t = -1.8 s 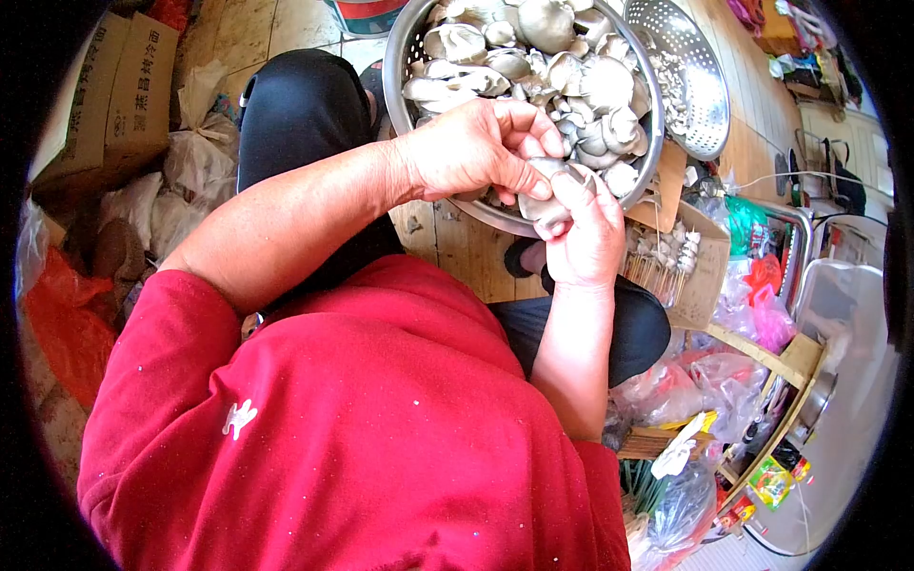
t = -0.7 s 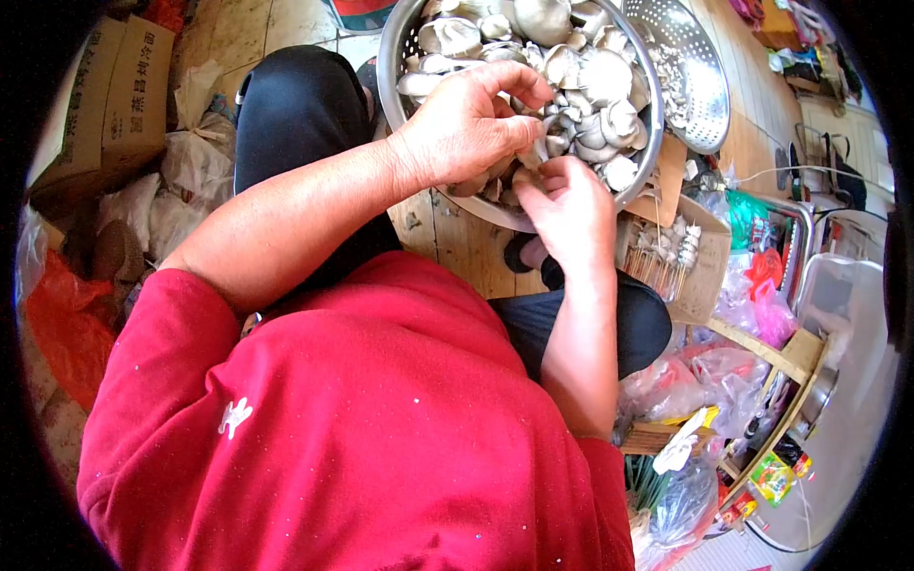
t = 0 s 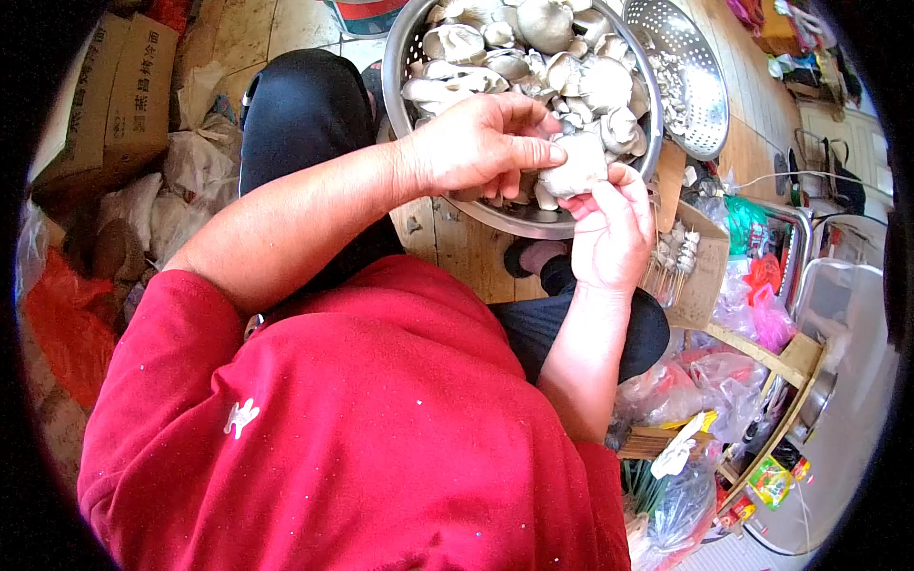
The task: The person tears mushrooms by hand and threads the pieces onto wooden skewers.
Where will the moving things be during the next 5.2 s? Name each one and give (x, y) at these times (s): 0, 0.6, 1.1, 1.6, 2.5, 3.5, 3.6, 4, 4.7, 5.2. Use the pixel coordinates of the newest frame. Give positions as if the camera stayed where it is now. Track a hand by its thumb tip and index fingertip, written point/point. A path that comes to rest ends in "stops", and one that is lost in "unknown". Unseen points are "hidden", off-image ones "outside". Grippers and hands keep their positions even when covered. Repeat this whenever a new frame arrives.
pale oyster mushroom cap: (574, 166) (545, 208) (565, 218) (564, 216) hidden hidden hidden hidden hidden hidden
dark brown oyster mushroom: hidden hidden hidden hidden hidden (597, 196) (592, 203) (582, 184) (571, 183) (550, 176)
left hand: (561, 156)/(555, 144) (560, 188)/(549, 185) (560, 207)/(552, 196) (551, 175)/(544, 174) (566, 202)/(569, 185) (576, 208)/(562, 196) (589, 219)/(573, 209) (570, 179)/(568, 172) (572, 196)/(575, 179) (550, 172)/(557, 160)
right hand: (604, 180)/(607, 171) (570, 192)/(566, 193) (583, 205)/(572, 202) (648, 207)/(628, 204) (568, 196)/(597, 180) (584, 215)/(615, 184) (577, 219)/(613, 186) (619, 210)/(609, 178) (609, 198)/(599, 170) (597, 194)/(589, 169)

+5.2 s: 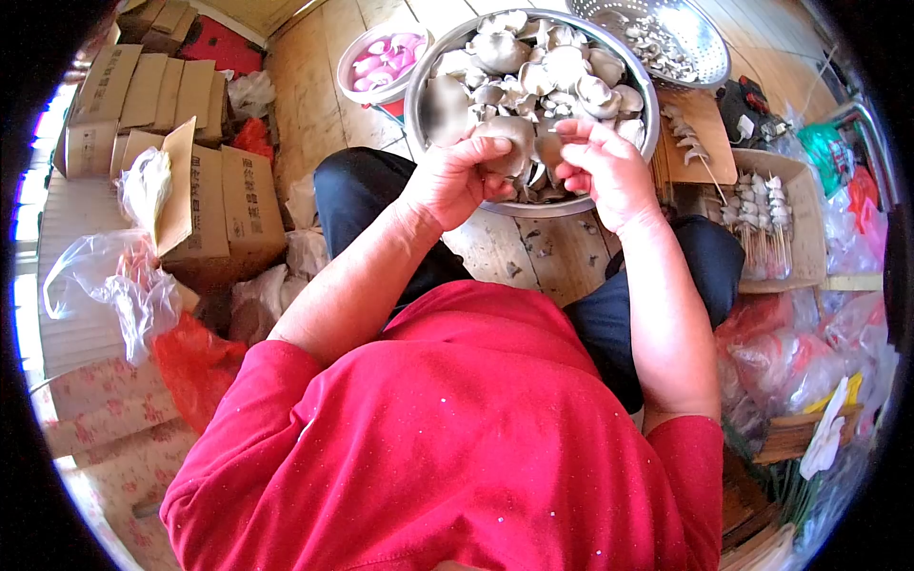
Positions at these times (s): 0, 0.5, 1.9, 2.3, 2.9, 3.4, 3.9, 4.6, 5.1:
dark brown oyster mushroom: (507, 144) (520, 160) (542, 172) (596, 154) hidden hidden hidden hidden hidden
small round oyster mushroom: (630, 134) (630, 134) (630, 134) (630, 134) (630, 134) (613, 137) (546, 153) (552, 168) hidden
left hand: (499, 140)/(510, 132) (532, 179)/(536, 160) (540, 186)/(539, 174) (500, 139)/(499, 140) (515, 163)/(514, 143) (538, 164)/(543, 157) (529, 150)/(534, 155) (527, 151)/(533, 155) (491, 138)/(486, 115)
right hand: (568, 144)/(558, 131) (548, 157)/(542, 160) (554, 167)/(546, 166) (606, 127)/(599, 129) (634, 131)/(645, 115) (619, 136)/(628, 128) (573, 158)/(575, 144) (572, 150)/(566, 151) (599, 93)/(615, 82)

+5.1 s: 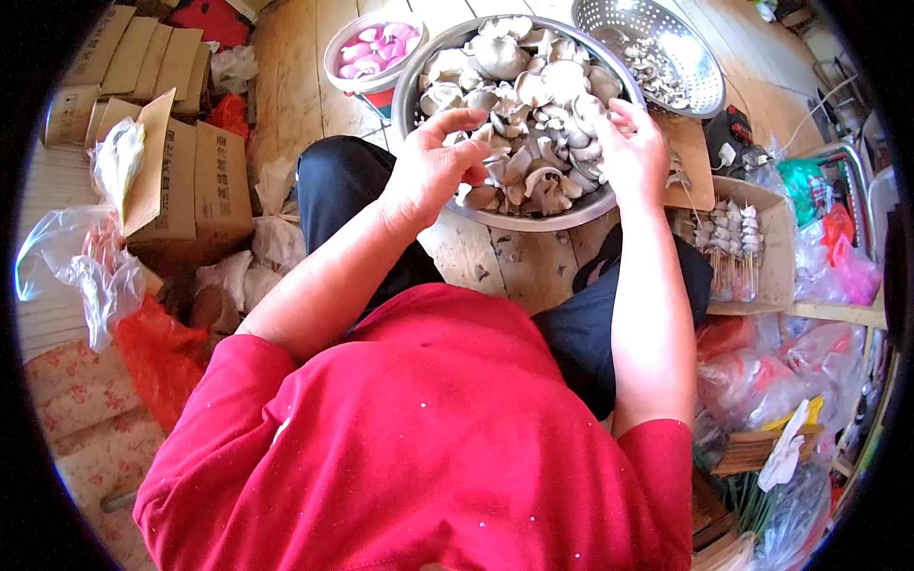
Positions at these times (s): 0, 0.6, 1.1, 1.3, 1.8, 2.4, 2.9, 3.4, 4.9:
light gray oyster mushroom: (588, 113) (588, 113) (599, 121) (556, 134) (540, 183) (569, 172) (556, 182) (571, 170) hidden
left hand: (485, 148)/(481, 122) (492, 164)/(495, 147) (506, 165)/(512, 141) (555, 154)/(553, 136) (535, 186)/(541, 179) (516, 157)/(522, 159) (540, 209)/(532, 180) (513, 167)/(504, 161) (498, 136)/(500, 135)
right hand: (598, 114)/(614, 104) (616, 148)/(622, 130) (593, 132)/(605, 114) (560, 162)/(578, 133) (559, 169)/(551, 166) (593, 144)/(581, 149) (539, 183)/(532, 188) (582, 146)/(579, 151) (594, 132)/(599, 125)

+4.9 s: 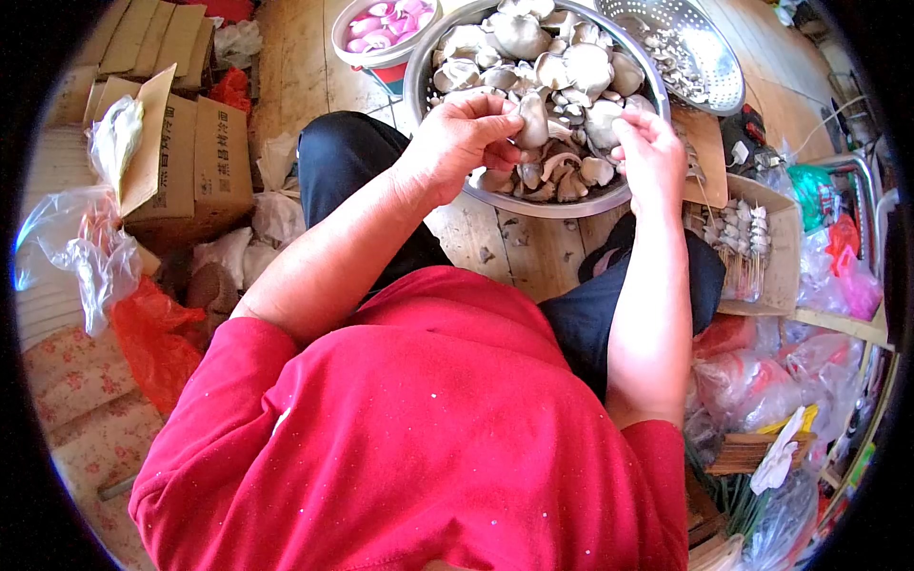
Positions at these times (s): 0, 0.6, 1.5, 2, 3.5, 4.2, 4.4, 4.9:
broad gray oyster mushroom: (604, 124) (608, 122) (562, 140) (557, 152) (610, 157) hidden hidden hidden
large pale oyster mushroom: (588, 69) (588, 69) (588, 69) (588, 69) (588, 69) (588, 69) (585, 65) (554, 118)
left hand: (520, 117)/(521, 116) (496, 100)/(499, 96) (553, 130)/(554, 132) (576, 182)/(572, 162) (534, 147)/(529, 144) (508, 133)/(509, 113) (514, 135)/(516, 111) (561, 128)/(560, 111)
right hand: (617, 121)/(621, 114) (612, 123)/(634, 108) (593, 147)/(589, 141) (577, 160)/(578, 159) (632, 138)/(621, 145) (609, 71)/(625, 62) (599, 70)/(612, 70) (578, 147)/(571, 137)

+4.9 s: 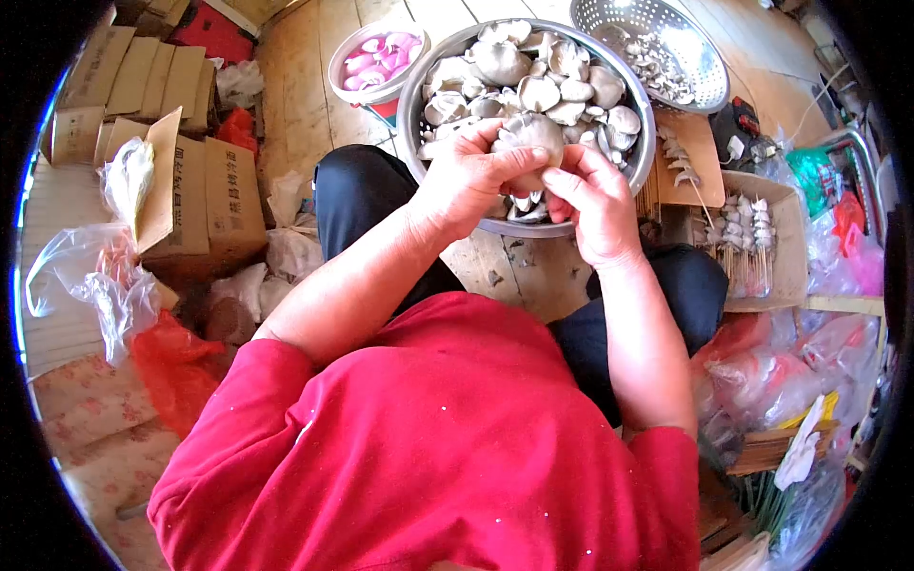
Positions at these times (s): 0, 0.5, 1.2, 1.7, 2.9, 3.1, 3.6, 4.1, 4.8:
large pale oyster mushroom: (530, 143) (538, 188) (541, 190) (549, 195) (546, 187) (589, 162) hidden hidden hidden
small white oyster mushroom: hidden hidden hidden hidden hidden hidden hidden (570, 120) (512, 136)
left hand: (537, 151)/(537, 134) (543, 194)/(549, 169) (554, 204)/(544, 160) (541, 194)/(540, 190) (528, 177)/(531, 177) (485, 138)/(488, 138) (508, 164)/(516, 124) (515, 200)/(529, 182) (503, 140)/(507, 135)
right hand: (556, 167)/(550, 158) (557, 172)/(555, 175) (547, 176)/(540, 174) (560, 172)/(552, 171) (566, 164)/(562, 169) (616, 136)/(603, 148) (569, 118)/(588, 134) (563, 126)/(579, 135) (544, 143)/(554, 125)

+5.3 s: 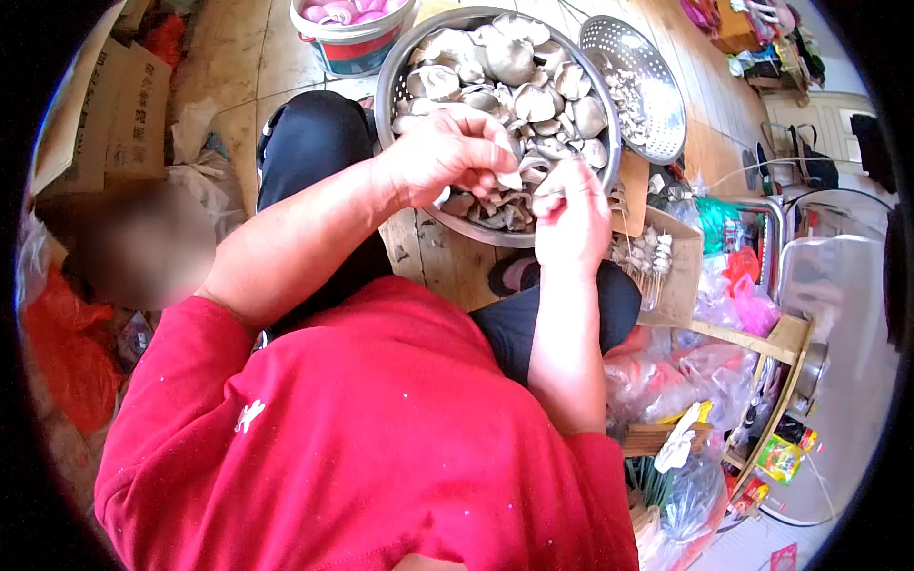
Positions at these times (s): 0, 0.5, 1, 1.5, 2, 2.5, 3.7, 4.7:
small pale mushroom cap: (593, 153) (588, 153) (565, 147) (526, 192) (574, 177) hidden hidden hidden
small gray mushroom cap: (590, 117) (590, 117) (590, 117) (590, 117) (590, 117) (590, 117) (546, 137) hidden
left hand: (511, 159)/(503, 149) (502, 117)/(501, 106) (530, 134)/(533, 122) (524, 191)/(523, 187) (522, 142)/(516, 143) (498, 119)/(499, 110) (522, 115)/(519, 114) (491, 181)/(504, 171)
right hand: (574, 163)/(564, 163) (568, 162)/(578, 153) (580, 158)/(576, 150) (541, 175)/(534, 171) (595, 167)/(586, 164) (569, 131)/(577, 126) (550, 125)/(553, 121) (540, 127)/(559, 106)

